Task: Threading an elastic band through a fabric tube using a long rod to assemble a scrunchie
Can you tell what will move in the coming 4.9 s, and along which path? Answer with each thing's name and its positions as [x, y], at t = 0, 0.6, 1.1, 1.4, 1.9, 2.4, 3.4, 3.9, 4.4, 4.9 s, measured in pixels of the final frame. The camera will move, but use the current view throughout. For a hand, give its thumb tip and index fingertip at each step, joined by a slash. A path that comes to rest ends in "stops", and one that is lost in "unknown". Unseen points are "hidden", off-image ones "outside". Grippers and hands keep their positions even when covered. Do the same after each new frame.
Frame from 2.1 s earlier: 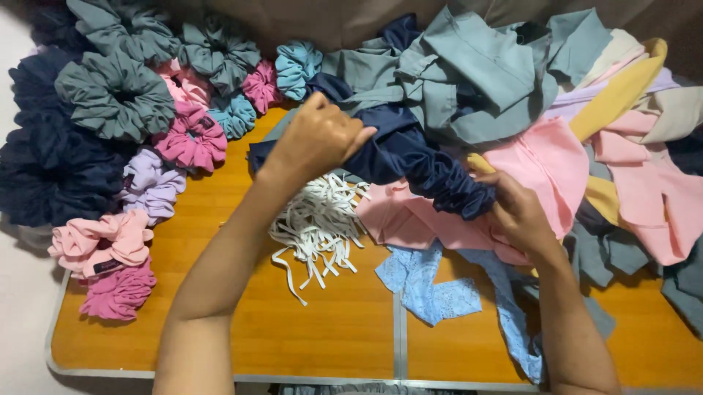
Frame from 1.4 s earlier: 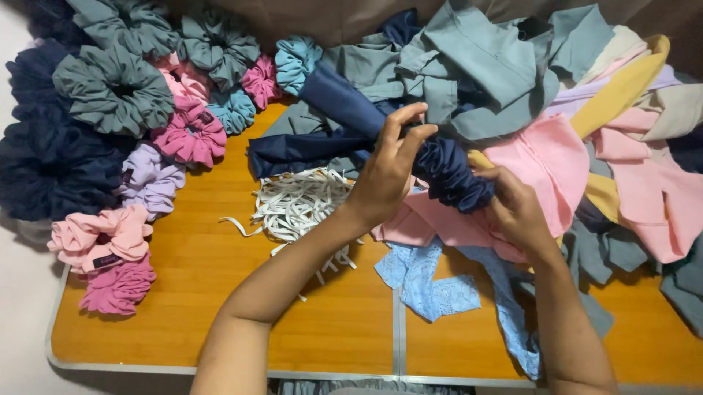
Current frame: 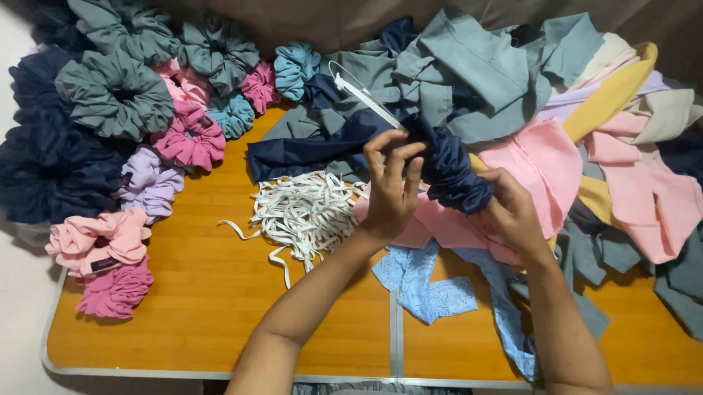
navy satin fabric tube: [448, 167] [432, 165] [427, 167] [428, 168] [427, 167] [424, 165] [416, 168] [390, 174] [408, 173] [404, 176]
long thin metal rod: [368, 97] [359, 101] [352, 112] [355, 111] [353, 111] [351, 111] hidden hidden hidden hidden
white elastic band: [365, 100] [355, 107] [346, 117] [349, 117] [346, 117] [344, 117] [326, 119] [256, 100] hidden hidden
left hand: [417, 160]/[422, 148] [363, 124]/[323, 109] [321, 112]/[321, 99] [322, 111]/[322, 101] [313, 108]/[313, 108] [326, 109]/[321, 103] [297, 94]/[292, 96] [219, 76]/[215, 80] [320, 113]/[318, 118] [316, 119]/[313, 125]
right hand: [484, 194]/[476, 176] [474, 196]/[468, 178] [471, 196]/[463, 179] [468, 198]/[462, 180] [470, 198]/[464, 182] [468, 199]/[461, 183] [463, 201]/[455, 186] [466, 203]/[458, 197] [475, 206]/[464, 191] [480, 217]/[461, 187]

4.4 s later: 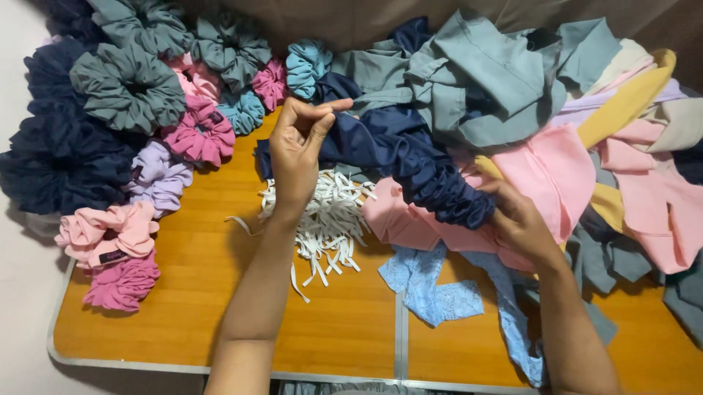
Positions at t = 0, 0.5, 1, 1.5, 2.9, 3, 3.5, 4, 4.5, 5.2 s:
navy satin fabric tube: [417, 173] [412, 177] [379, 167] [415, 205] [407, 203] [417, 213] [411, 213] [405, 200] [395, 180] [411, 209]
long thin metal rod: hidden hidden hidden hidden hidden hidden hidden [613, 225] [630, 225] [608, 227]
left hand: [332, 111]/[330, 115] [327, 117]/[324, 123] [227, 96]/[225, 102] [365, 211]/[355, 211] [343, 215]/[336, 211] [369, 237]/[361, 229] [370, 221]/[372, 218] [343, 209]/[332, 211] [256, 175]/[272, 164] [363, 211]/[363, 214]
right hand: [483, 209]/[472, 193] [487, 220]/[469, 189] [489, 220]/[477, 190] [474, 219]/[461, 206] [485, 222]/[467, 194] [482, 222]/[461, 198] [463, 219]/[442, 187] [497, 202]/[475, 184] [527, 199]/[519, 183] [484, 209]/[474, 180]

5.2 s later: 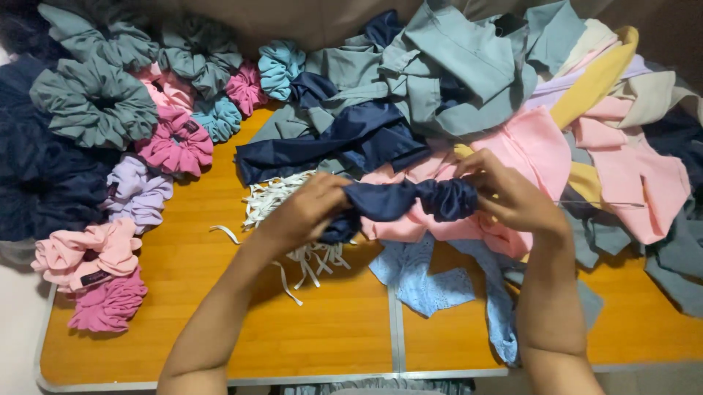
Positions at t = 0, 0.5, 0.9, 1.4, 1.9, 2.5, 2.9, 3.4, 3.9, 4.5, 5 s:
navy satin fabric tube: [395, 202] [386, 204] [389, 218] [384, 206] [345, 193] [376, 218] [354, 193] [370, 218] [344, 210] [345, 221] [338, 234]
long thin metal rod: [588, 203] [566, 213] [548, 221] [563, 212] [578, 202] [526, 204] [522, 200] [517, 210] [506, 220] [479, 217] [463, 216]
left hand: [348, 208]/[348, 211] [360, 218]/[357, 221] [366, 225]/[370, 220] [349, 216]/[346, 218] [284, 188]/[284, 196] [361, 214]/[370, 213] [322, 195]/[322, 195] [368, 219]/[369, 218] [338, 224]/[333, 225] [347, 225]/[343, 226] [328, 224]/[338, 217]
right hand: [468, 196]/[456, 168] [445, 193]/[431, 173] [424, 205]/[410, 191] [435, 190]/[417, 168] [458, 186]/[447, 162] [418, 193]/[400, 174] [411, 189]/[402, 169] [405, 196]/[389, 182] [391, 200]/[384, 186] [369, 191]/[358, 185] [343, 190]/[337, 181]

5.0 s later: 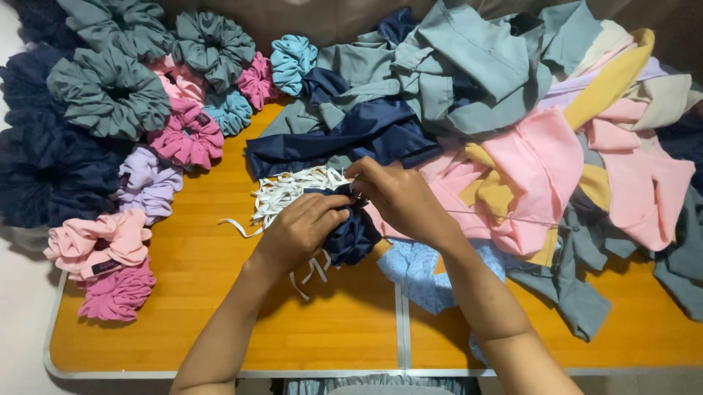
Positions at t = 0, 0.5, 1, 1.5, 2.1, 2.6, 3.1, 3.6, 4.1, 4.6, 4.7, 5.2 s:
navy satin fabric tube: [349, 228] [330, 199] [355, 211] [359, 203] [357, 185] [356, 203] [360, 223] [357, 204] [364, 221] stops
long thin metal rod: [478, 214] [470, 208] [483, 214] [501, 251] [505, 247] [484, 203] stops
left hand: [340, 218]/[350, 211] [320, 202]/[328, 201] [357, 211]/[357, 211] [346, 196]/[346, 203] [333, 188]/[335, 196] [342, 194]/[340, 201] [354, 201]/[353, 203] [359, 214]/[369, 214] [354, 198]/[367, 193] [361, 194]/[338, 171] [366, 195]/[340, 174] [361, 194]/[341, 181]
right hand: [356, 185]/[350, 175] [358, 174]/[352, 170] [373, 175]/[366, 158] [376, 182]/[373, 179] [396, 171]/[388, 149] [373, 196]/[370, 196] [355, 186]/[349, 181] [359, 177]/[352, 170] [359, 179]/[353, 169] [362, 185]/[360, 181] [365, 187]/[364, 179] [365, 196]/[361, 187]

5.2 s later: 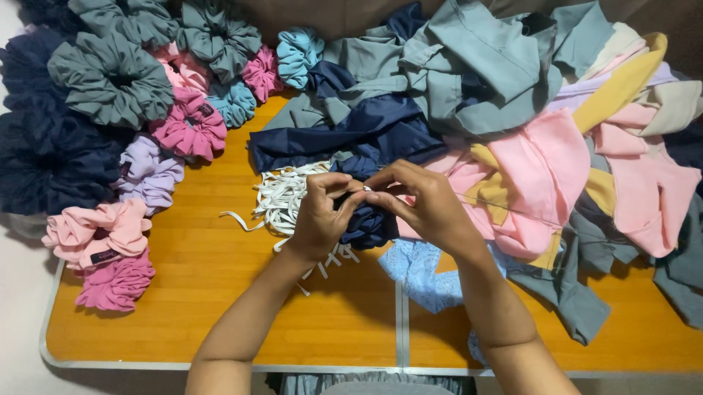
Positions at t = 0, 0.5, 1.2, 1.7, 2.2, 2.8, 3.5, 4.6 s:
navy satin fabric tube: [367, 219] [371, 212] [369, 206] [377, 228] [375, 223] [384, 225] [381, 227] [363, 194]
white elastic band: [367, 189] [369, 188] [406, 177] [401, 180] [402, 177] [415, 172] [403, 168] [372, 157]
left hand: [366, 192]/[346, 178] [374, 195]/[360, 181] [376, 234]/[385, 185] [395, 218]/[385, 208] [396, 211]/[387, 193] [400, 191]/[404, 187] [382, 191]/[383, 192] [372, 158]/[374, 154]
right hand: [371, 194]/[367, 185] [374, 180]/[372, 180] [436, 146]/[430, 154] [419, 148]/[418, 149] [423, 150]/[420, 155] [444, 142]/[442, 143] [442, 137]/[440, 140] [392, 168]/[390, 169]

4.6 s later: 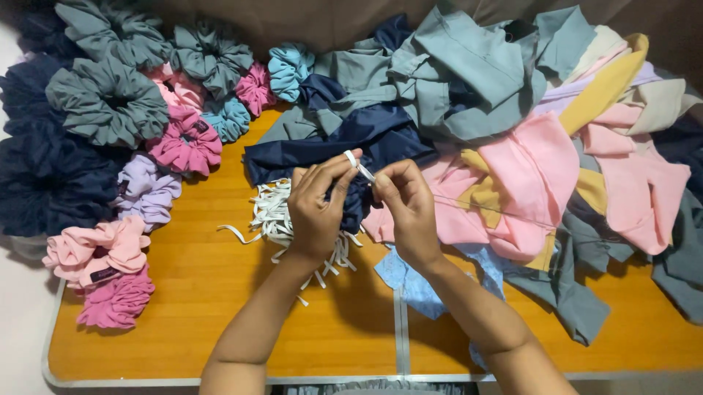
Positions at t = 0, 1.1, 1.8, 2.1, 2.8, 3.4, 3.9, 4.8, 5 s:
navy satin fabric tube: [351, 203] [366, 221] [372, 222] [362, 218] [357, 212] [351, 212] [353, 215] [365, 219] [357, 219]
white elastic band: [359, 167] [368, 188] [368, 194] [360, 187] [357, 171] [358, 177] [356, 181] [362, 182] [356, 182]
left hand: [358, 168]/[360, 164] [368, 190]/[369, 193] [361, 192]/[364, 198] [358, 186]/[361, 187] [354, 174]/[337, 170] [360, 180]/[358, 173] [355, 181]/[360, 176] [359, 186]/[363, 180] [354, 181]/[354, 175]
right hand: [380, 176]/[378, 177] [372, 197]/[364, 178] [367, 194]/[377, 195] [362, 187]/[367, 185] [362, 178]/[366, 178] [358, 174]/[361, 178] [358, 179]/[361, 180] [368, 178]/[387, 171] [361, 177]/[376, 176]

